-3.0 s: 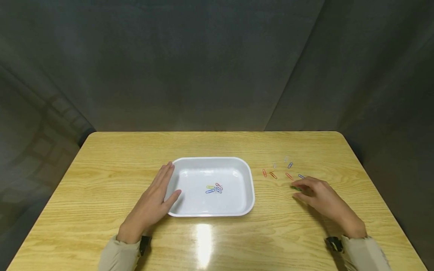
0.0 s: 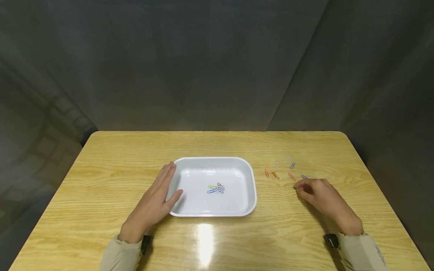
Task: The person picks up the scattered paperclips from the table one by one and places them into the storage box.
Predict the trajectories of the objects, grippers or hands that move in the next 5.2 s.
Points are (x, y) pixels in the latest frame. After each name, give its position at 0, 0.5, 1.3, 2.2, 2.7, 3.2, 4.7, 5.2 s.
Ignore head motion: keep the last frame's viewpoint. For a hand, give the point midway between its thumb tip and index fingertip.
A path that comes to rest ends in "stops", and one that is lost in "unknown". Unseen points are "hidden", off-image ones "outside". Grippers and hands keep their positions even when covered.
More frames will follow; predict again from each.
green paperclip: (296, 187) (288, 183) (273, 178) (241, 175) (229, 178) (220, 180) (214, 185) (214, 185)
right hand: (300, 192) (295, 186) (277, 182) (247, 179) (234, 181) (224, 183) (216, 186) (218, 183)

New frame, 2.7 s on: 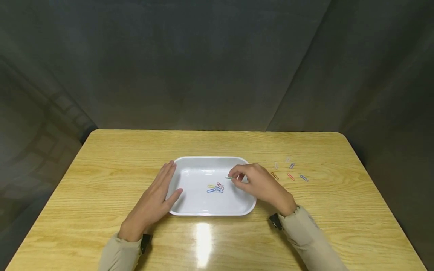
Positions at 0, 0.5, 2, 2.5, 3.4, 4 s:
green paperclip: (229, 178) (219, 180) (213, 184) stops
right hand: (234, 181) (224, 182) (216, 185) (218, 182) (240, 170) (260, 169)

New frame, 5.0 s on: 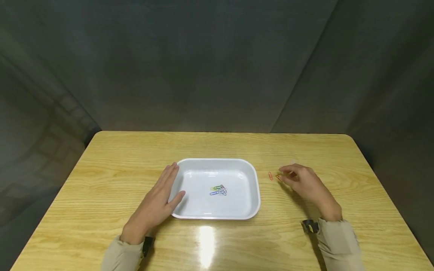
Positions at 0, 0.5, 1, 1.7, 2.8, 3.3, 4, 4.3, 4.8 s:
dark red paperclip: (279, 178) (279, 178) (279, 183) (279, 183) (271, 177) (260, 176) (236, 178) (226, 180) (215, 184)
right hand: (283, 176) (284, 181) (282, 187) (282, 187) (275, 180) (264, 180) (239, 182) (230, 183) (218, 188)

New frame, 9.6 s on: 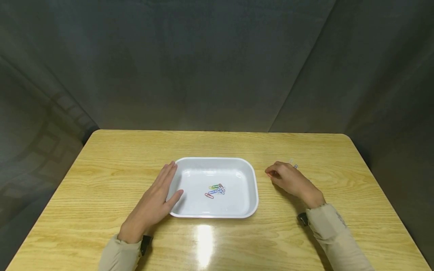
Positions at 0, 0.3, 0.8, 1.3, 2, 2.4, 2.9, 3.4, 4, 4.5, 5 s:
pink paperclip: (269, 175) (268, 175) (268, 176) (267, 177) (266, 178) (264, 176) (254, 173) (234, 179) (221, 188) (217, 192) (218, 197)
right hand: (272, 177) (272, 177) (272, 179) (271, 180) (271, 180) (268, 178) (256, 177) (238, 182) (224, 191) (220, 197) (221, 200)

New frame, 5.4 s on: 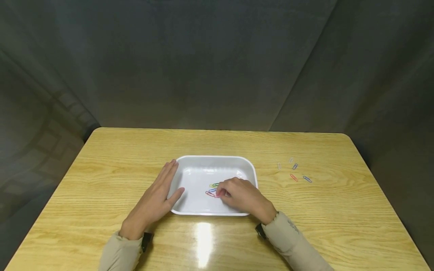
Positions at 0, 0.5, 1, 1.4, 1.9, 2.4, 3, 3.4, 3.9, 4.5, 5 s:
right hand: (223, 198) (221, 196) (228, 187) (241, 180) (254, 177) (273, 176) (287, 177) (293, 178) (295, 179) (297, 181) (298, 182)

